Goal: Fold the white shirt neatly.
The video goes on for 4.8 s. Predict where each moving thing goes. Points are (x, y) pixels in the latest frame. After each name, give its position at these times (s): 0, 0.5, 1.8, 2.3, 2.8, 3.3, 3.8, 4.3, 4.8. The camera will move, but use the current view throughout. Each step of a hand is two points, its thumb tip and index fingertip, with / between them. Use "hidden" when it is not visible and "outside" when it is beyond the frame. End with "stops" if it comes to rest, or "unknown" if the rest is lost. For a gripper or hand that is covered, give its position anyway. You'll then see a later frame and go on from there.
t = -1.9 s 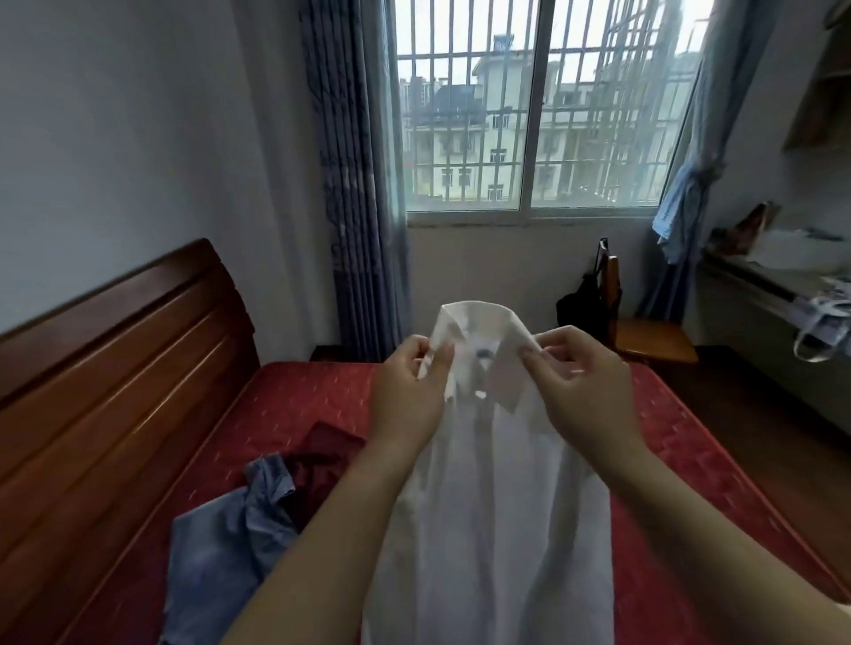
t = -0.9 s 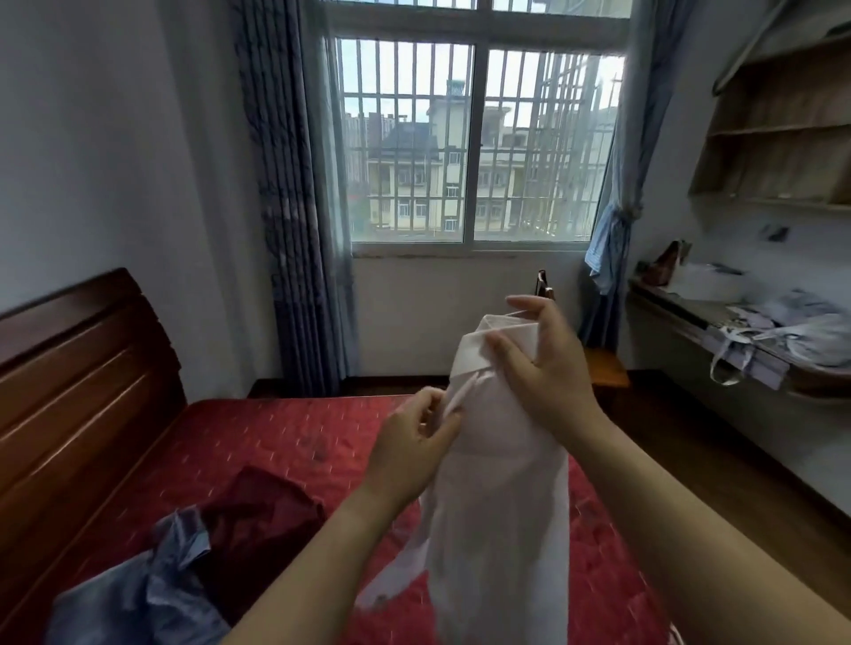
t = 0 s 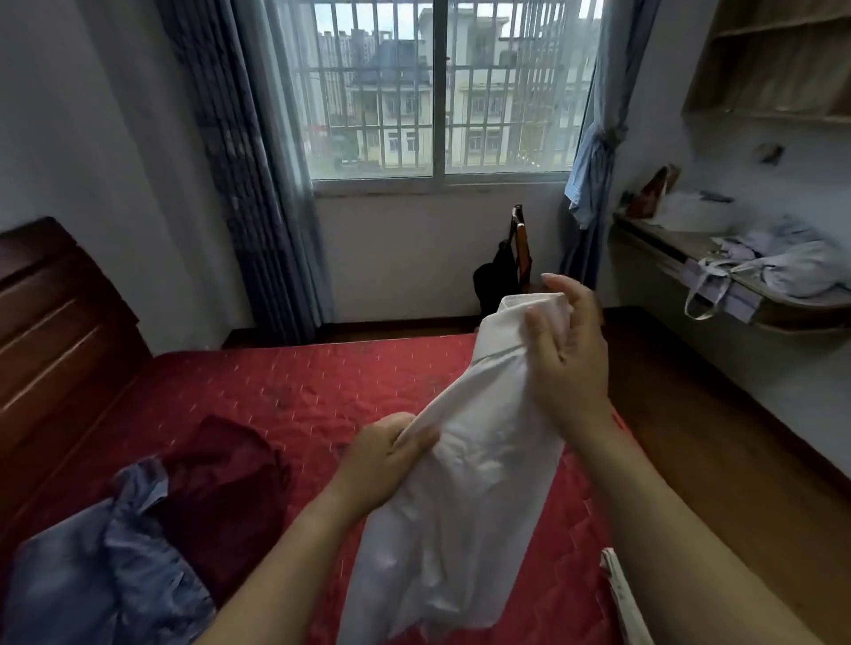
white collared shirt: (472, 472) (520, 465) (558, 435) (515, 468) (414, 602) outside outside (410, 575) (416, 565)
left hand: (443, 425)/(415, 451) (448, 475)/(431, 504) (501, 445)/(506, 445) (431, 445)/(418, 450) (299, 573)/(289, 617) outside outside (373, 551)/(365, 534) (314, 591)/(310, 579)
right hand: (529, 310)/(538, 282) (565, 283)/(561, 268) (616, 271)/(620, 250) (601, 297)/(599, 282) (555, 368)/(552, 354) outside (496, 541)/(494, 518) (430, 511)/(443, 488) (378, 599)/(389, 578)

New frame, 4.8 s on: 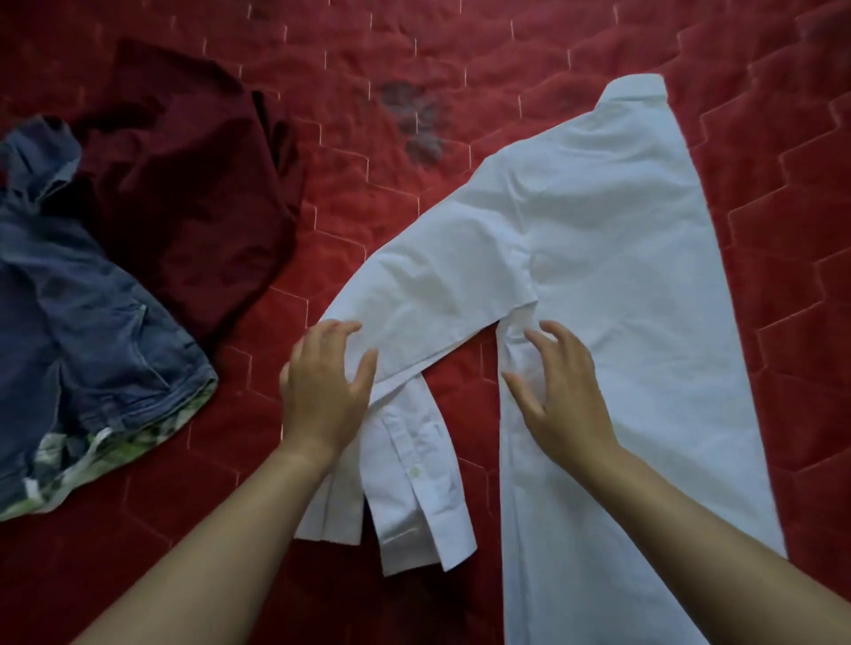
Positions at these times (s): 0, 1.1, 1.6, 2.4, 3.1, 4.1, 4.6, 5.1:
white collared shirt: (598, 313) (560, 304) (574, 288) (542, 290) (512, 312) (485, 325) (451, 324) (393, 309)
left hand: (369, 349)/(358, 326) (337, 292)/(341, 272) (393, 288)/(388, 286) (364, 313)/(358, 324) (284, 368)/(270, 392) (332, 423)/(331, 386) (227, 400)/(231, 405) (202, 441)/(194, 436)
right hand: (505, 368)/(524, 331) (458, 326)/(476, 290) (473, 331)/(488, 297) (421, 270)/(433, 228) (415, 221)/(435, 228) (406, 405)/(425, 360) (348, 403)/(369, 344) (294, 420)/(300, 377)

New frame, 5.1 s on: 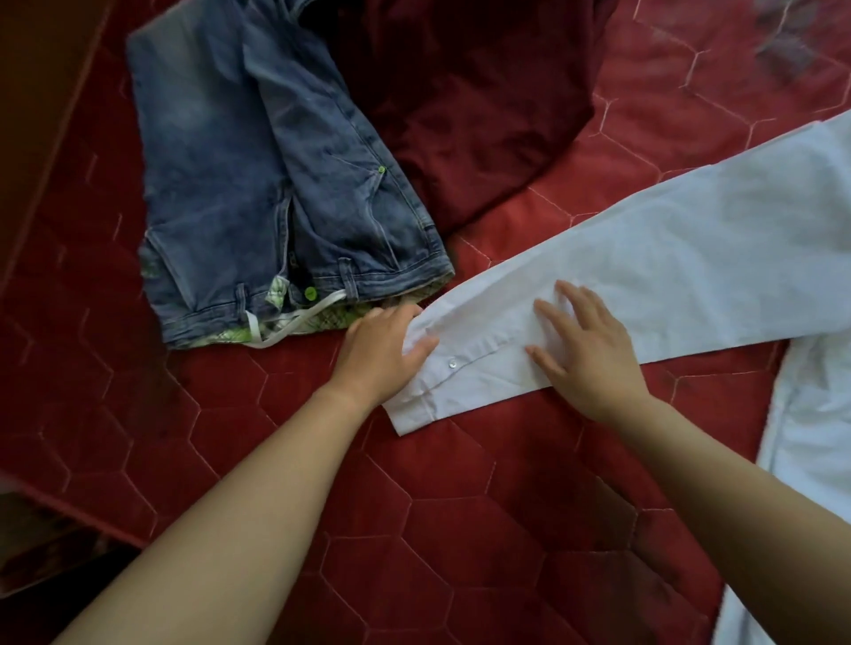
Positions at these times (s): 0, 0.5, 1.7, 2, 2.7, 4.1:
white collared shirt: (745, 266) (679, 287) outside outside outside outside
left hand: (436, 336)/(422, 326) (392, 387)/(384, 361) (550, 294)/(536, 290) outside outside/(849, 351) outside
right hand: (531, 345)/(541, 300) (505, 371)/(515, 326) (823, 374)/outside outside outside outside

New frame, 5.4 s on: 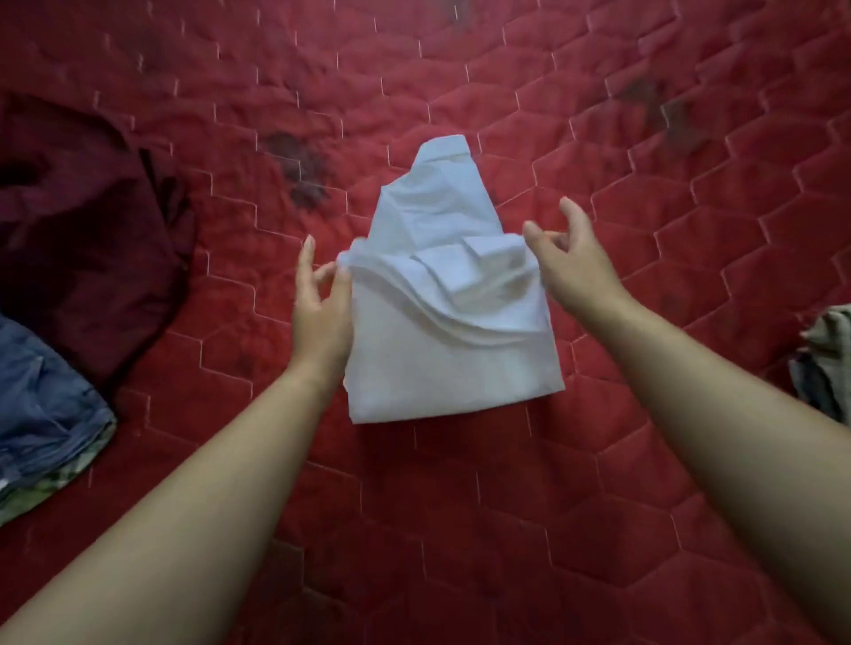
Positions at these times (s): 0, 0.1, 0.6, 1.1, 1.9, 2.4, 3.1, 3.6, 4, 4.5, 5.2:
white collared shirt: (449, 306) (445, 299) (446, 302) (455, 407) (441, 358) (441, 369) (442, 413) (449, 412) (442, 408) (472, 474) (490, 432)
left hand: (345, 266)/(315, 239) (364, 288)/(328, 253) (392, 356)/(376, 317) (383, 382)/(361, 329) (392, 485)/(396, 460) (388, 518)/(388, 497) (358, 371)/(351, 349) (401, 424)/(398, 386) (388, 403)/(369, 370) (415, 499)/(392, 452) (86, 563)/(63, 495)
right hand: (525, 225)/(561, 197) (520, 232)/(549, 203) (490, 345)/(504, 304) (476, 341)/(521, 290) (472, 461)/(475, 422) (476, 503)/(478, 489) (463, 361)/(473, 333) (475, 406)/(484, 364) (468, 381)/(482, 343) (507, 483)/(519, 432) (147, 541)/(193, 455)

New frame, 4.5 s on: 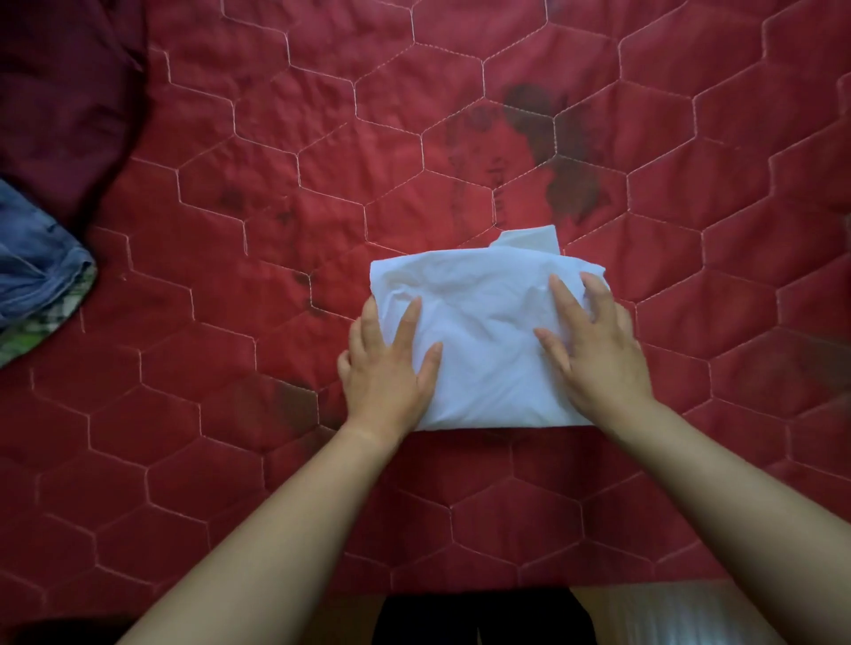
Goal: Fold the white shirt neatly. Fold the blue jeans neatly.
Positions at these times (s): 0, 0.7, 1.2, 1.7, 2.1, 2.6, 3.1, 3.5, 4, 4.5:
white collared shirt: (489, 335) (499, 318) stops
blue jeans: (37, 266) (37, 266) (37, 266) outside outside outside outside outside hidden hidden
left hand: (435, 345)/(410, 298) (57, 368)/(18, 300) outside outside outside outside outside unknown
right hand: (539, 328)/(556, 276) (125, 344)/(169, 256) outside (35, 284)/(39, 251) outside outside outside outside unknown

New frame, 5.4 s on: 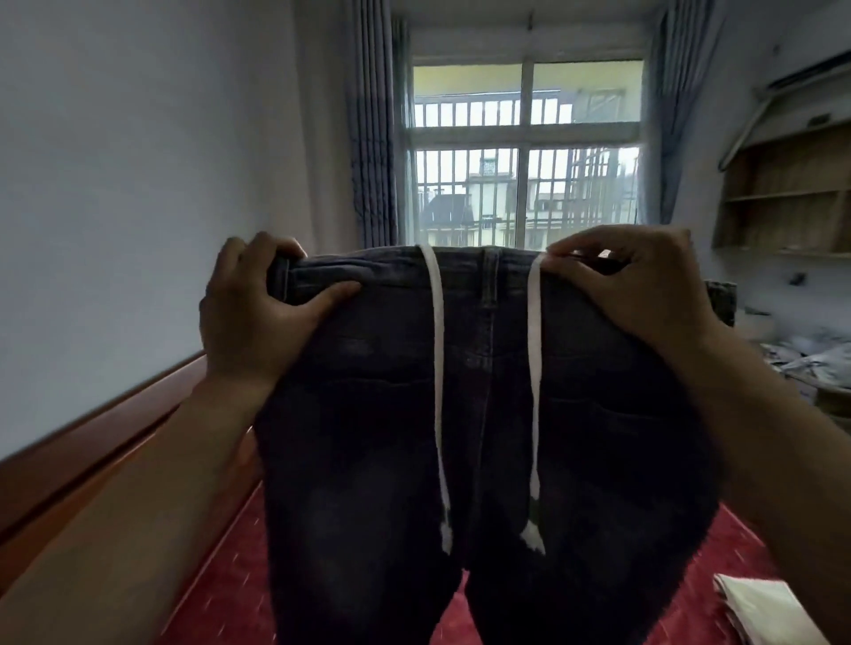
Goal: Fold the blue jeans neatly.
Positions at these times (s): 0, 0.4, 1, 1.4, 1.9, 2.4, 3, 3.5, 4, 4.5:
blue jeans: (479, 452) (457, 528) (438, 509) (436, 588) (434, 601) (432, 592) (412, 581) (382, 606) (386, 636) (389, 642)
left hand: (354, 282)/(300, 263) (389, 414)/(356, 402) (404, 455)/(391, 436) (430, 573)/(423, 560) (429, 590)/(421, 570) (505, 579)/(489, 573) (397, 542)/(396, 541) (366, 589)/(355, 567) (377, 636)/(367, 614) outside
right hand: (547, 254)/(549, 245) (497, 403)/(499, 400) (453, 447)/(454, 436) (470, 576)/(474, 566) (492, 596)/(503, 582) (512, 608)/(518, 600) (454, 565)/(460, 559) (399, 601)/(414, 576) outside outside

